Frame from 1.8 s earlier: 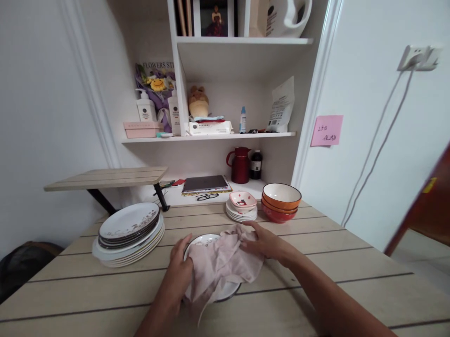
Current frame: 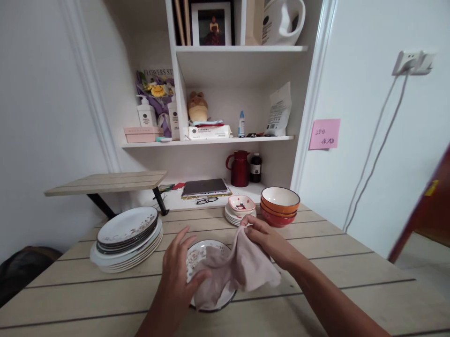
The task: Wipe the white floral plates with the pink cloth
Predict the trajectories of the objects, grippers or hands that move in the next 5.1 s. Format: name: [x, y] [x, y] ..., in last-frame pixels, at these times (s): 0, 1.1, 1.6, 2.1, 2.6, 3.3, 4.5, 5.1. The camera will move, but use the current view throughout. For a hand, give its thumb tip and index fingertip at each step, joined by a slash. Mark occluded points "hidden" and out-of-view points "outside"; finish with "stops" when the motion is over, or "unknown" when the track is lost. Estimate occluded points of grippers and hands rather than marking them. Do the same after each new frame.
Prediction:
pink cloth: [239, 268] [229, 272] [233, 286] [196, 278] [218, 262] [194, 256] [220, 281] [223, 275]
left hand: [204, 268]/[195, 240] [204, 258]/[212, 245] [230, 288]/[238, 264] [200, 257]/[206, 244] [190, 248]/[213, 244] [193, 250]/[194, 246] [191, 263]/[189, 248] [192, 250]/[193, 242]
right hand: [245, 232]/[245, 233] [229, 256]/[231, 253] [227, 246]/[237, 251] [215, 269]/[208, 275] [217, 253]/[225, 253] [231, 234]/[227, 223] [229, 255]/[231, 252] [232, 255]/[235, 246]

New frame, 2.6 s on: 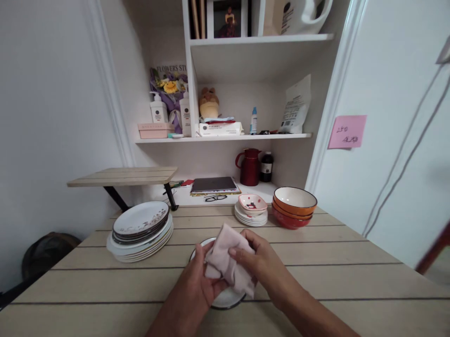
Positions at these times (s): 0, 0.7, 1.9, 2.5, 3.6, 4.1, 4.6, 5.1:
white floral plate: [219, 275] [219, 275] [218, 273] [221, 265] [229, 268] [230, 267] [242, 276] [217, 260]
pink cloth: [230, 260] [206, 252] [229, 278] [233, 273] [213, 275] [238, 240] [213, 270] [231, 250]
left hand: [202, 244]/[225, 242] [204, 246]/[205, 242] [201, 258]/[199, 243] [203, 246]/[203, 238] [210, 250]/[228, 249] [211, 252]/[223, 246] [211, 252]/[230, 251] [203, 250]/[213, 241]
right hand: [229, 251]/[238, 252] [244, 232]/[239, 221] [240, 254]/[241, 251] [243, 254]/[246, 245] [224, 287]/[209, 276] [247, 250]/[237, 244] [222, 285]/[211, 276] [239, 261]/[231, 253]

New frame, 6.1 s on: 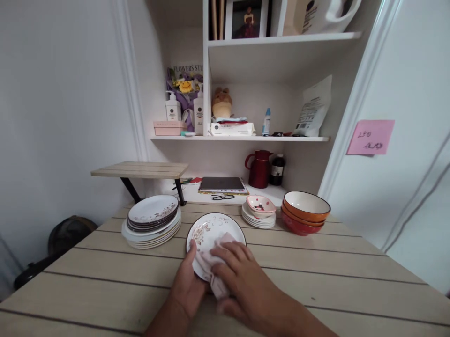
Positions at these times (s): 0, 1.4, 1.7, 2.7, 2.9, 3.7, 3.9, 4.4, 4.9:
white floral plate: [216, 248] [226, 250] [226, 250] [249, 282] [240, 273] [212, 241] [212, 241] [238, 269] [238, 277]
pink cloth: [217, 265] [259, 233] [268, 228] [228, 240] [216, 261] [229, 234] [212, 253] [238, 233] [225, 246]
left hand: [202, 240]/[216, 237] [214, 246]/[219, 237] [217, 249]/[219, 240] [234, 271]/[236, 250] unknown
right hand: [220, 299]/[213, 270] [246, 241]/[239, 223] [268, 221]/[262, 220] [230, 258]/[217, 247] [213, 282]/[203, 277] [235, 250]/[224, 236] [214, 277]/[201, 271] [246, 237]/[235, 229] [231, 260]/[217, 257]

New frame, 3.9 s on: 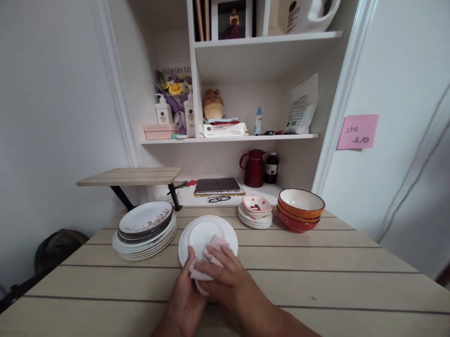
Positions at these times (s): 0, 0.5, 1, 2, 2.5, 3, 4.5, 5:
white floral plate: [208, 247] [236, 275] [237, 284] [234, 271] [243, 285] [233, 265] [236, 260] [236, 258]
pink cloth: [208, 260] [235, 236] [221, 252] [239, 238] [227, 248] [243, 229] [259, 235] [256, 230]
left hand: [200, 248]/[215, 242] [219, 258]/[230, 256] [211, 253]/[232, 251] [220, 260]/[227, 251] [220, 265]/[227, 252] [218, 258]/[225, 245] [238, 295]/[242, 267] [232, 272]/[230, 247]
right hand: [212, 287]/[197, 282] [243, 241]/[231, 232] [228, 266]/[214, 264] [244, 242]/[232, 234] [228, 274]/[210, 274] [249, 235]/[235, 223] [253, 227]/[248, 214] [252, 250]/[243, 222]

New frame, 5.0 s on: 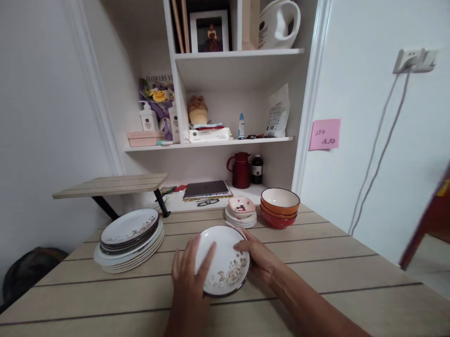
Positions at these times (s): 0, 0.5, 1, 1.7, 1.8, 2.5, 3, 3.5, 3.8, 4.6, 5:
white floral plate: [221, 260] [216, 256] [215, 262] [220, 267] [224, 271] [219, 267] [226, 271] [238, 286] stops
pink cloth: [239, 231] [238, 233] [243, 220] [207, 264] [209, 258] [226, 278] [207, 263] [224, 245] [222, 247] [221, 243] [223, 241]
left hand: [216, 274]/[214, 250] [197, 256]/[205, 244] [207, 272]/[203, 252] [212, 277]/[213, 249] [213, 282]/[214, 251] [207, 266]/[214, 254] [196, 256]/[216, 252] [203, 259]/[220, 251] [218, 273]/[221, 254] [216, 274]/[222, 256] [224, 283]/[227, 251]
right hand: [236, 251]/[228, 225] [230, 248]/[228, 225] [241, 227]/[242, 206] [219, 277]/[206, 262] [220, 269]/[205, 258] [239, 285]/[230, 275] [217, 274]/[202, 269] [237, 249]/[226, 242] [233, 253]/[220, 249] [230, 245]/[222, 240] [232, 245]/[223, 239]

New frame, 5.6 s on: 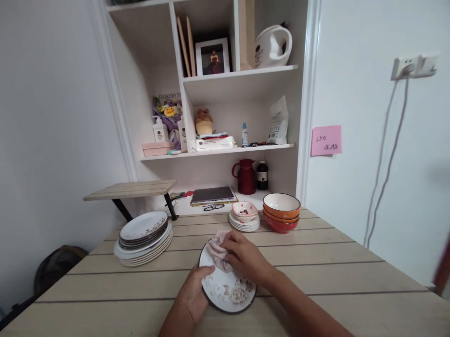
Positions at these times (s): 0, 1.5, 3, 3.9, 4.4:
white floral plate: [227, 275] [231, 269] [225, 265] [227, 266] [232, 269]
pink cloth: [219, 251] [212, 251] [236, 253] [240, 264] [212, 250]
left hand: [219, 268]/[222, 255] [209, 249]/[221, 244] [210, 248]/[218, 243] [206, 248]/[221, 246] [203, 248]/[222, 245]
right hand: [229, 258]/[219, 254] [221, 274]/[207, 255] [243, 263]/[237, 255] [245, 276]/[243, 269] [215, 278]/[210, 266]

